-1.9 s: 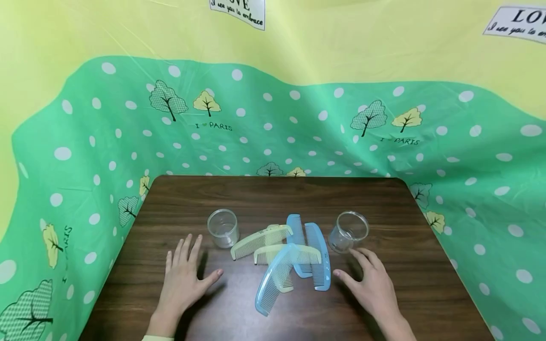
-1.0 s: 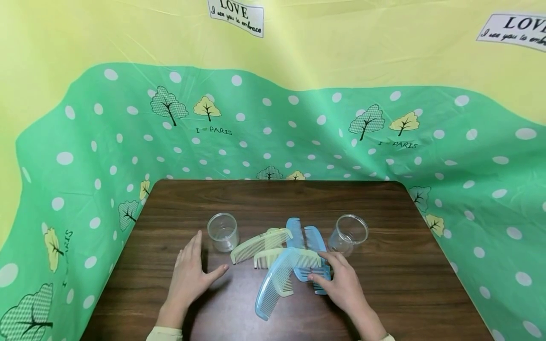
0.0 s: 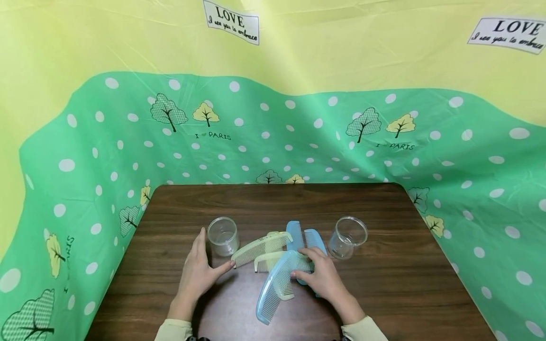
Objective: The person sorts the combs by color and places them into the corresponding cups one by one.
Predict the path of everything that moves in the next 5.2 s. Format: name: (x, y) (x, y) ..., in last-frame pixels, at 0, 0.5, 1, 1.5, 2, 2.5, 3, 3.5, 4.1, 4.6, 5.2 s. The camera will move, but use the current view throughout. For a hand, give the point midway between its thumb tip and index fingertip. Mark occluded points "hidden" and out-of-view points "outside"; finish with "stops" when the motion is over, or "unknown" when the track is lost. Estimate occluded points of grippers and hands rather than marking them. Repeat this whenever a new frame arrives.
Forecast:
translucent blue comb: (276, 282) (276, 282) (276, 284) (275, 285) (277, 286) (280, 281) (281, 280) (283, 274) (276, 253) (269, 231) (259, 221)
right hand: (303, 263) (301, 264) (302, 263) (300, 264) (301, 265) (302, 258) (305, 257) (306, 252) (303, 233) (299, 218) (287, 211)

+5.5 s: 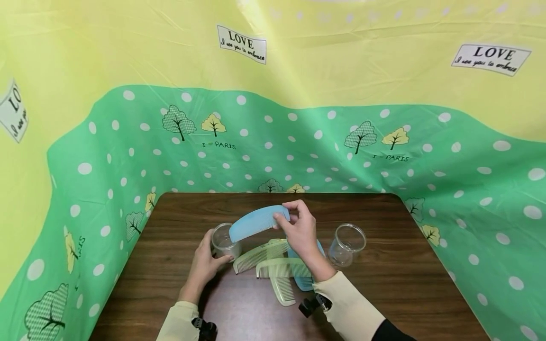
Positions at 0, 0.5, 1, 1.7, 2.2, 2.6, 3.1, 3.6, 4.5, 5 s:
translucent blue comb: (258, 222) (250, 224) (241, 228) (234, 231) stops
right hand: (287, 212) (275, 212) (266, 215) (253, 216) (249, 217) (252, 218) (271, 225) (285, 235) (309, 251) (314, 263)

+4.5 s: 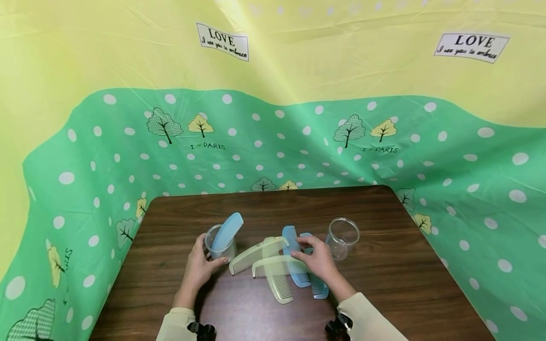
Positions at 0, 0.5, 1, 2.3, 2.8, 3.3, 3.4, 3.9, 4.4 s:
pale yellow-green comb: (285, 265) (285, 265) (286, 265) (287, 265) (289, 264) (290, 263) (291, 262) (295, 254) (316, 239)
right hand: (302, 247) (309, 259) (309, 264) (312, 264) (313, 262) (313, 258) (313, 257) (322, 250) (350, 234)

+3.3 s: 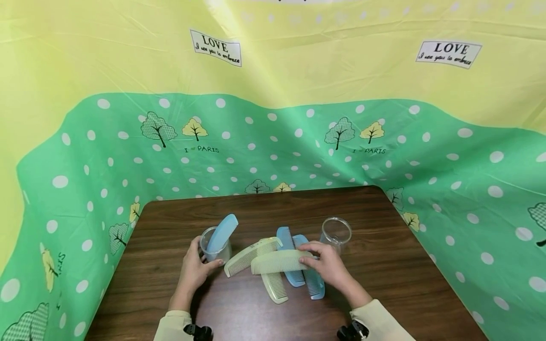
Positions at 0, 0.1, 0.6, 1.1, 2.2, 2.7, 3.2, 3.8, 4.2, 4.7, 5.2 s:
pale yellow-green comb: (284, 261) (285, 261) (289, 253) (309, 237) (362, 221) (363, 226) (353, 227) (344, 230) stops
right hand: (307, 256) (306, 255) (316, 248) (342, 232) (401, 215) (396, 218) (380, 216) (367, 216) (364, 215) (362, 214) (366, 211)

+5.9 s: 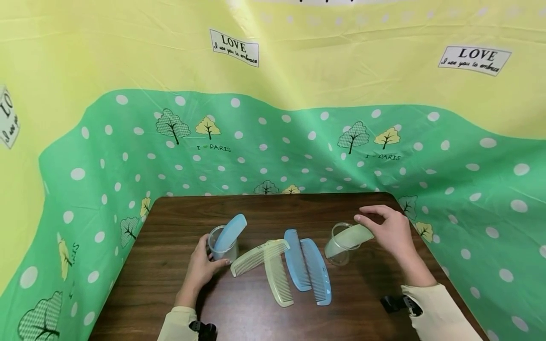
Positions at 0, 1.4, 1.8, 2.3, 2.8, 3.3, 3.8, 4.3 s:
right hand: (368, 214) (310, 234) (304, 238) (298, 241) (293, 246) stops

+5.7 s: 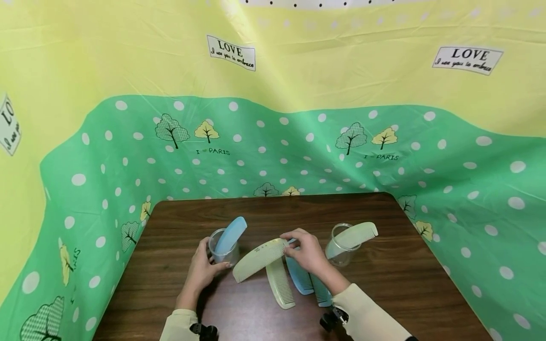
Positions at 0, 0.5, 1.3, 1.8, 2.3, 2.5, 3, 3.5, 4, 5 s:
pale yellow-green comb with flower print: (260, 258) (268, 255) (295, 234) (323, 224) (349, 219) (360, 221) (379, 226) (369, 232) (356, 236) (352, 237)
right hand: (290, 245) (296, 242) (329, 227) (359, 219) (391, 215) (402, 217) (425, 223) (409, 226) (390, 227) (385, 228)

